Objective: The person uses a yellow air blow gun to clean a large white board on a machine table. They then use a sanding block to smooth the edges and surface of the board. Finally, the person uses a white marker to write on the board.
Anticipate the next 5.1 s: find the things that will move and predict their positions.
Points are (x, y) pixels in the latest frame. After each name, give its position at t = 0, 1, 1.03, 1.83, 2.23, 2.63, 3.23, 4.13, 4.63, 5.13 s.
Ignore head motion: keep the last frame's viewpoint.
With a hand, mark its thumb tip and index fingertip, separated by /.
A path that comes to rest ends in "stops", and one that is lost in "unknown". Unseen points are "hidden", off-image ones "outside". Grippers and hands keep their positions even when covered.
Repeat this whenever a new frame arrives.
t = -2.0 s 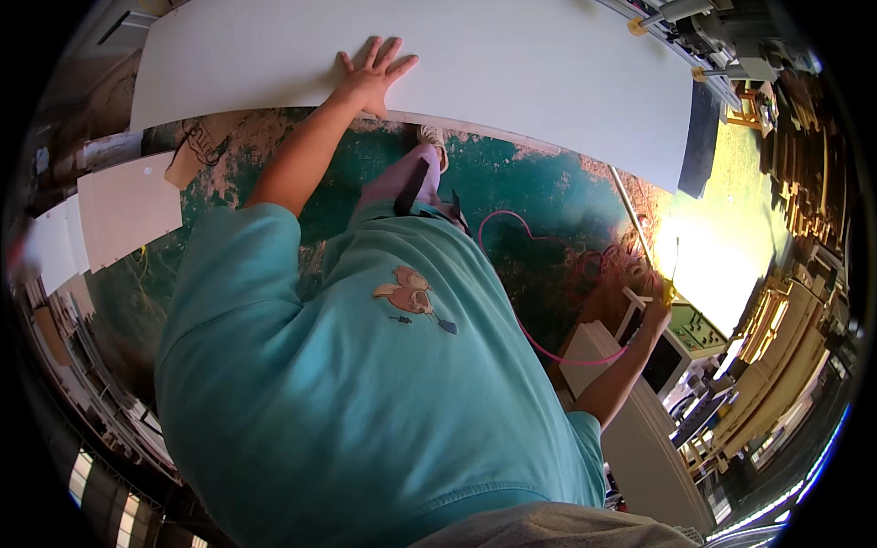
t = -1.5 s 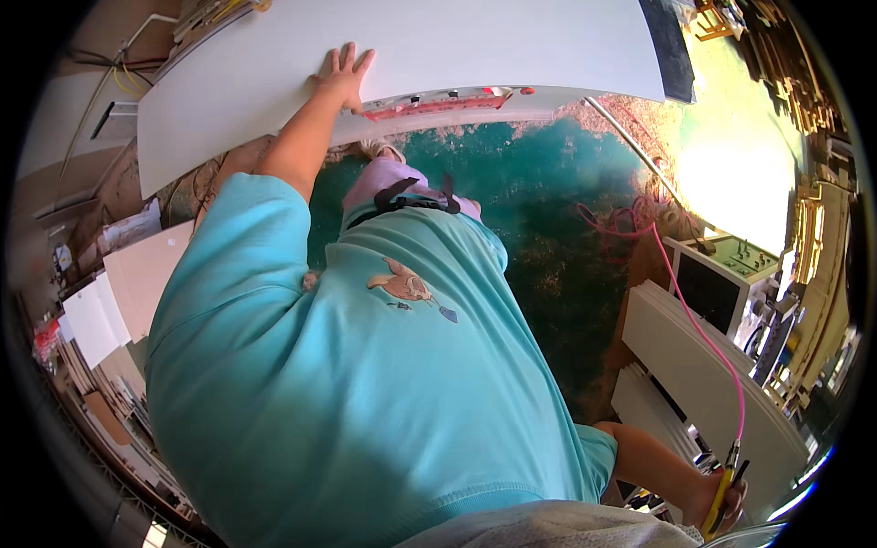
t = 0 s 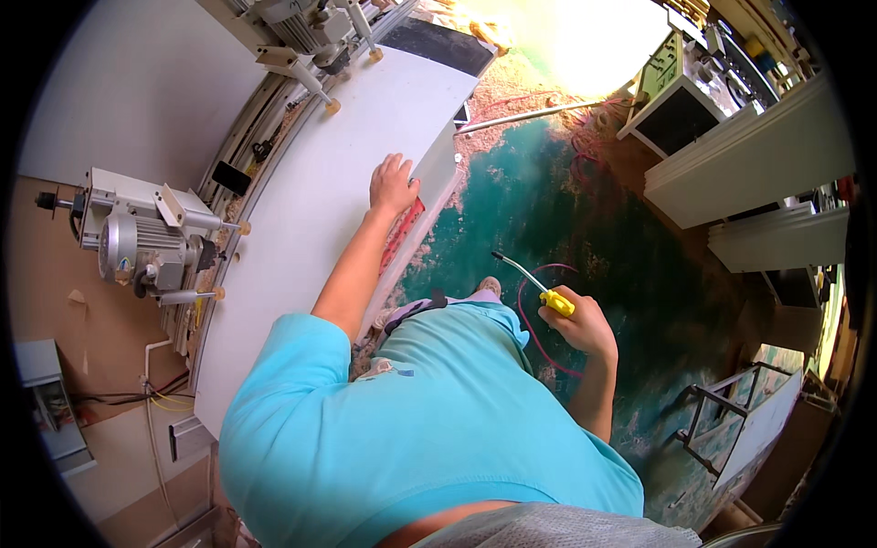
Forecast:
large white board: (322, 226) (297, 272) (298, 275) (312, 289) (311, 253) (292, 189) (265, 209) (271, 230) (241, 258) (254, 288)
yellow air blow gun with pink hose: (556, 301) (402, 277) (393, 286) (425, 281) (489, 218) (543, 72) (427, 158) (430, 103) (326, 52) (336, 27)
left hand: (413, 181)/(407, 162) (291, 369)/(299, 368) (291, 366)/(299, 366) (331, 334)/(307, 324) (347, 293)/(346, 267) (213, 297)/(212, 270) (185, 251)/(184, 234) (168, 366)/(154, 371) (208, 369)/(207, 373) (255, 359)/(246, 346)
right hand: (542, 311)/(549, 302) (399, 292)/(411, 288) (389, 303)/(401, 299) (424, 299)/(436, 293) (496, 238)/(494, 220) (536, 94)/(532, 91) (420, 180)/(424, 180) (433, 110)/(413, 98) (311, 68)/(309, 52) (309, 52)/(329, 29)

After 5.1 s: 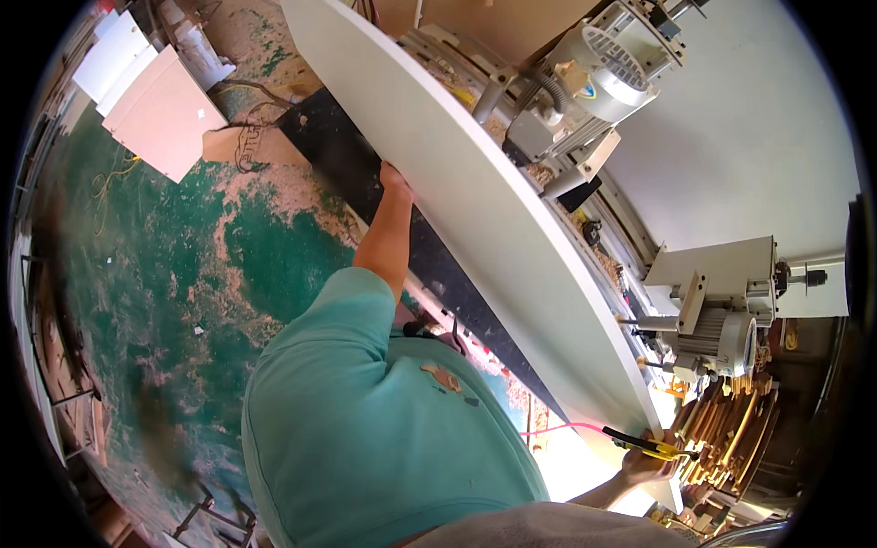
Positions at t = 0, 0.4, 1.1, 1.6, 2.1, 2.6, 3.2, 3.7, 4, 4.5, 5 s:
large white board: (473, 226) (434, 271) (441, 310) (460, 314) (454, 281) (466, 293) stops
yellow air blow gun with pink hose: (660, 449) (631, 425) (593, 364) (594, 519) (501, 374) (364, 228) (428, 333) (495, 392) (520, 389) (559, 389) (558, 386)
thin gray sanding block: hidden hidden hidden hidden hidden hidden (598, 291) (639, 410) (642, 408) (559, 501) (583, 485)
left hand: (382, 158)/(400, 149) (339, 254)/(358, 246) (364, 298)/(380, 289) (382, 266)/(368, 258) (426, 286)/(429, 268) (371, 230)/(389, 229) (432, 354)/(426, 341) (494, 404)/(489, 399) (514, 400)/(512, 397) (558, 402)/(542, 394) (556, 397)/(543, 390)
right hand: (657, 428)/(664, 432) (616, 430)/(620, 426) (585, 374)/(592, 373) (587, 512)/(578, 522) (492, 379)/(496, 382) (537, 102)/(562, 83) (594, 307)/(594, 303) (631, 418)/(628, 416) (636, 412)/(636, 411) (559, 496)/(555, 498) (577, 494)/(576, 494)

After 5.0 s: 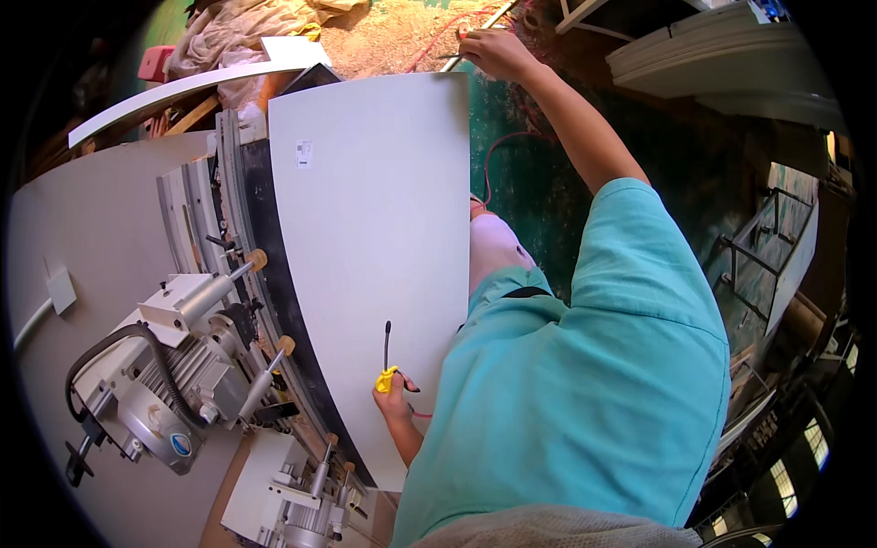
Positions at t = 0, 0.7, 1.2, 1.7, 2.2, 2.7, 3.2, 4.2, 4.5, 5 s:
yellow air blow gun with pink hose: (386, 379) (398, 387) (420, 427) (447, 455) (465, 488) (456, 505) (479, 512) (477, 517) (477, 510) (492, 502)
thin gray sanding block: (448, 56) (450, 72) (450, 361) (449, 394) (446, 424) (443, 446) (442, 448) (442, 483) (469, 473) (528, 444)
left hand: (395, 370)/(403, 375) (409, 379)/(416, 385) (429, 421)/(435, 424) (453, 450)/(457, 455) (468, 484)/(472, 486) (460, 502)/(463, 504) (481, 509)/(485, 508) (478, 515)/(482, 514) (478, 509)/(482, 507) (500, 505)/(497, 498)
right hand: (471, 52)/(473, 52) (470, 68)/(462, 65) (468, 348)/(468, 346) (466, 390)/(458, 387) (469, 389)/(465, 387) (454, 446)/(450, 443) (451, 448)/(451, 445) (451, 482)/(448, 479) (471, 481)/(470, 478) (530, 447)/(533, 441)

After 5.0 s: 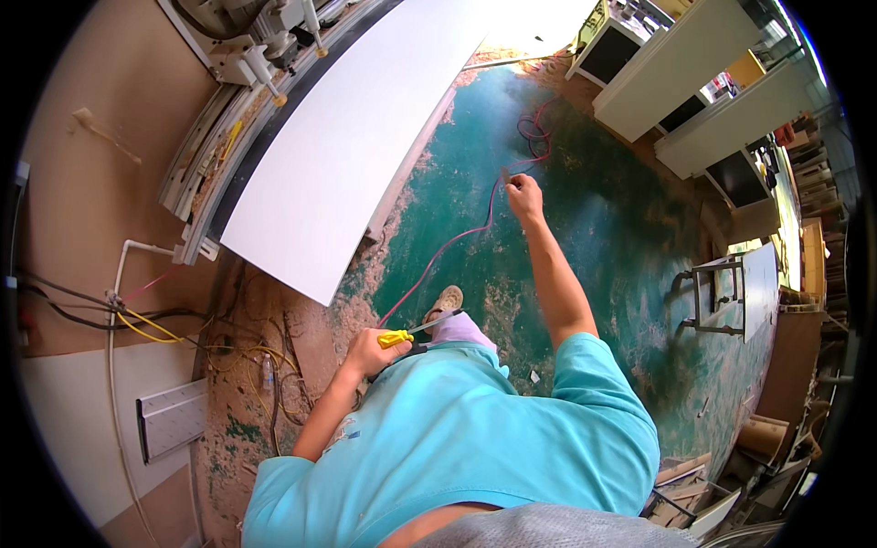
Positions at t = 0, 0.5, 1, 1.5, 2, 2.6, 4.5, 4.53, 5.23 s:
yellow air blow gun with pink hose: (393, 338) (413, 167) (401, 91) (460, 55) (482, 60) (537, 222) (432, 427) (426, 429) (360, 469)
thin gray sanding block: (506, 177) (463, 113) (429, 69) outside outside (300, 122) (358, 185) (367, 162) (302, 274)
left hand: (409, 344)/(403, 344) (421, 174)/(408, 185) (410, 85)/(413, 98) (464, 52)/(468, 59) (484, 53)/(492, 63) (527, 212)/(535, 211) (433, 417)/(447, 425) (427, 419)/(443, 428) (361, 462)/(374, 466)
right hand: (508, 185)/(511, 180) (551, 60)/(551, 60) (439, 68)/(434, 67) outside outside (303, 122)/(297, 125) (373, 191)/(368, 188) (375, 164)/(369, 161) (305, 276)/(299, 274)

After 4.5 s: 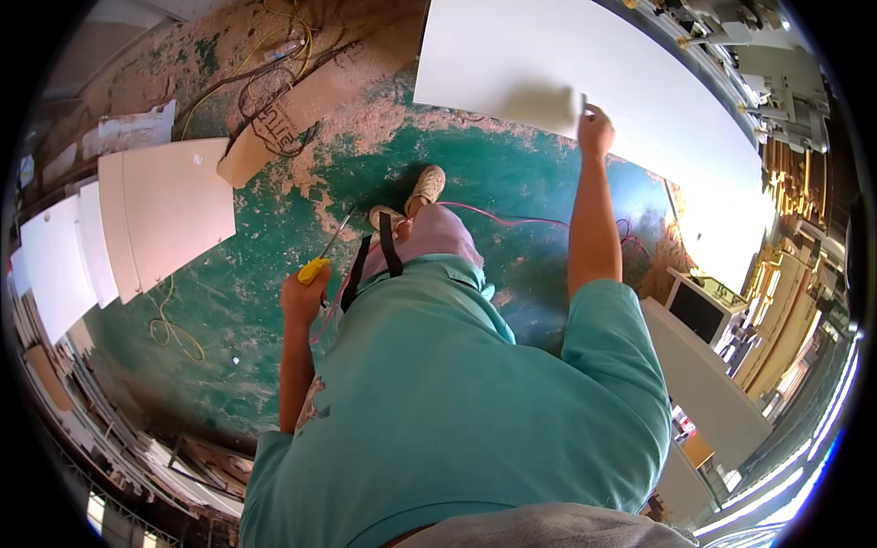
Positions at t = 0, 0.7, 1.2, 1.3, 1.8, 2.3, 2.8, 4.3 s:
yellow air blow gun with pink hose: (312, 270) (228, 219) (228, 154) (253, 144) (418, 113) (530, 94) (604, 140) (622, 326)
thin gray sanding block: (584, 104) (450, 69) (427, 118) (454, 133) (578, 216) (545, 144) (665, 179) (592, 125)
left hand: (325, 267)/(322, 287) (238, 216)/(240, 232) (239, 153)/(239, 167) (264, 147)/(261, 161) (431, 128)/(410, 133) (542, 109)/(520, 120) (612, 148)/(597, 154) (628, 319)/(624, 320)
right hand: (584, 114)/(584, 106) (436, 60)/(434, 52) (419, 116)/(415, 110) (398, 157)/(396, 150) (591, 246)/(593, 245) (595, 191)/(594, 184) (698, 199)/(696, 199) (665, 164)/(658, 156)

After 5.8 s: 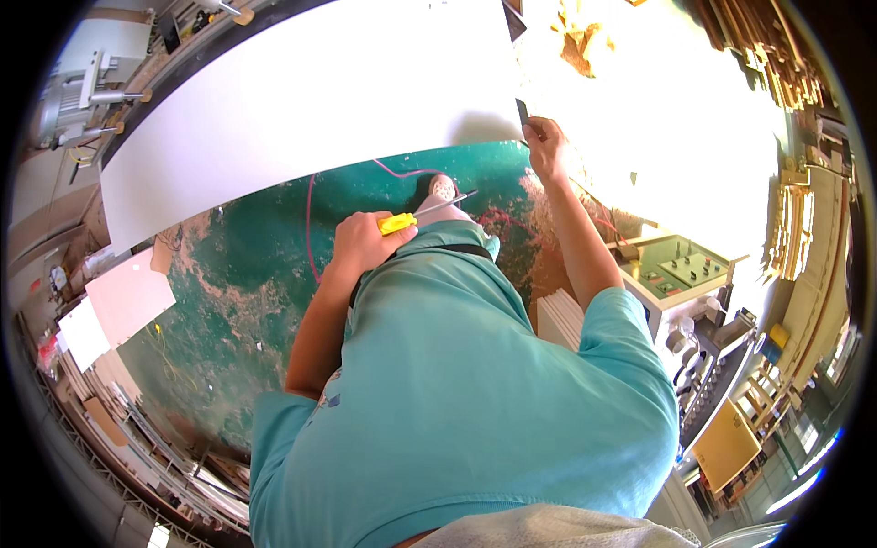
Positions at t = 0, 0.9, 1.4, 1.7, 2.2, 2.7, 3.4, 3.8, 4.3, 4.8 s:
yellow air blow gun with pink hose: (397, 223) (242, 199) (200, 169) (202, 187) (219, 255) (220, 254) (193, 217) (148, 269) (236, 179) (289, 124)
thin gray sanding block: (522, 112) hidden (241, 39) (241, 39) (225, 54) (226, 56) hidden hidden hidden hidden
white marker: hidden hidden hidden outside hidden hidden hidden hidden (379, 74) (455, 125)
left hand: (415, 228)/(397, 227) (247, 190)/(251, 190) (200, 162)/(214, 165) (204, 178)/(216, 182) (222, 245)/(231, 248) (222, 245)/(233, 247) (192, 206)/(206, 206) (147, 259)/(164, 267) (241, 187)/(234, 188) (298, 134)/(290, 143)

